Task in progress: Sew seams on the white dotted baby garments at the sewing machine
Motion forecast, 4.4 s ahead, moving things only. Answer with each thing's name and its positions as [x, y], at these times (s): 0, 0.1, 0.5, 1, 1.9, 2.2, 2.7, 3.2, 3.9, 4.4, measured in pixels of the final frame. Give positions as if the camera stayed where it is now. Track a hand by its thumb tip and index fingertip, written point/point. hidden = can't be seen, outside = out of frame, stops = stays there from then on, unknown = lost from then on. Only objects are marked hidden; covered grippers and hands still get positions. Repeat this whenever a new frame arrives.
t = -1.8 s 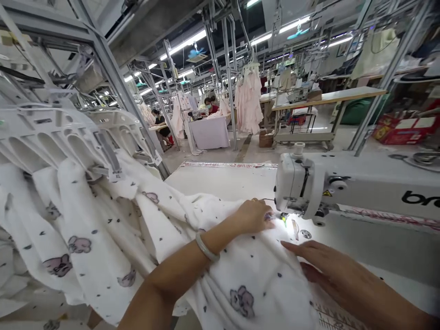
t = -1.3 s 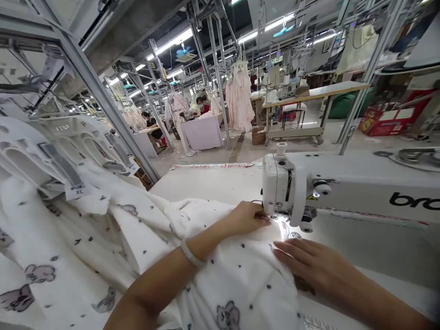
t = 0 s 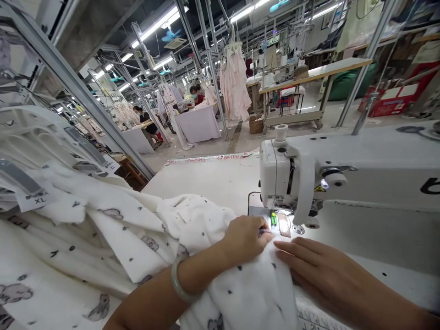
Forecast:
white dotted baby garment with bear print: [213, 261] [213, 261] [210, 259] [217, 259] [212, 260] [208, 256] [209, 244] [202, 244] [199, 244] [205, 239]
left hand: [271, 236]/[267, 236] [271, 236]/[267, 233] [268, 233]/[264, 232] [266, 218]/[265, 220] [272, 236]/[273, 227] [279, 265]/[288, 251] [283, 269]/[283, 239] [256, 238]/[265, 239] [264, 257]/[279, 253] [269, 232]/[271, 231]
right hand: [293, 261]/[274, 255] [290, 259]/[273, 248] [286, 256]/[270, 244] [287, 244]/[266, 231] [301, 246]/[290, 243] [297, 250]/[284, 249] [296, 275]/[286, 268] [295, 300]/[278, 295] [293, 290]/[290, 292] [293, 265]/[282, 260]

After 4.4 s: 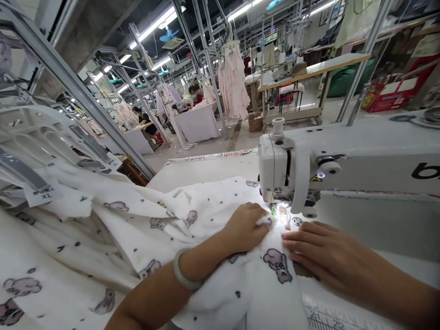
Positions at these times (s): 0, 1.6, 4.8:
white dotted baby garment with bear print: [206, 234] [210, 233] [199, 272]
left hand: [269, 225]/[271, 225] [283, 247]/[282, 234] outside
right hand: [293, 255]/[283, 252] [292, 239]/[277, 229] unknown

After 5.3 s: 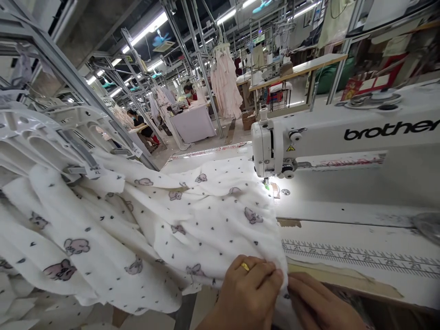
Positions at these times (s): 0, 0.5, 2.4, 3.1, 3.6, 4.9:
white dotted baby garment with bear print: [217, 225] [211, 215] [213, 203] [215, 201] [212, 198] [214, 193]
left hand: [273, 284]/[289, 273] [271, 228]/[275, 228] [262, 198]/[267, 198] [269, 207]/[272, 200] [268, 201]/[274, 196] [271, 200]/[269, 198]

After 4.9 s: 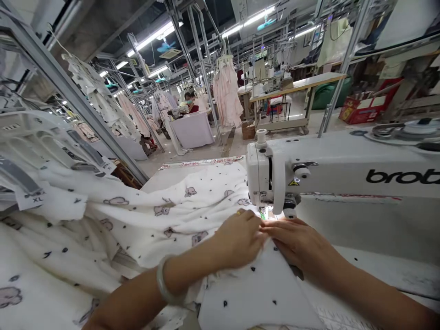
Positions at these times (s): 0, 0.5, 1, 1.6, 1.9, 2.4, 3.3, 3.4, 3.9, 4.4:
white dotted baby garment with bear print: [199, 220] [196, 214] [197, 215] [198, 212] [198, 212] [196, 209] [195, 207] stops
left hand: [266, 236]/[264, 232] [255, 226]/[242, 234] [265, 248]/[265, 238] [264, 247]/[271, 244] [256, 244]/[266, 245] [252, 230]/[262, 230] [263, 240]/[261, 242] [258, 235]/[260, 236] [261, 249]/[259, 252] [259, 234]/[260, 235]

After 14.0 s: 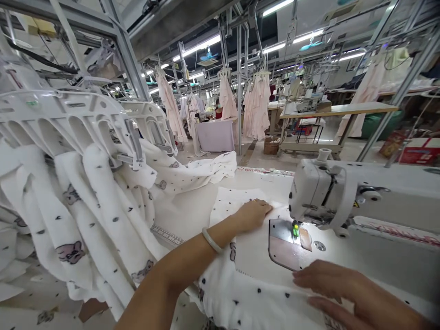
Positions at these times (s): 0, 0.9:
white dotted ruffled garment piece: [241, 270] [246, 260]
left hand: [267, 212]/[273, 213] [289, 262]/[299, 255]
right hand: [317, 292]/[300, 276] [314, 270]/[295, 256]

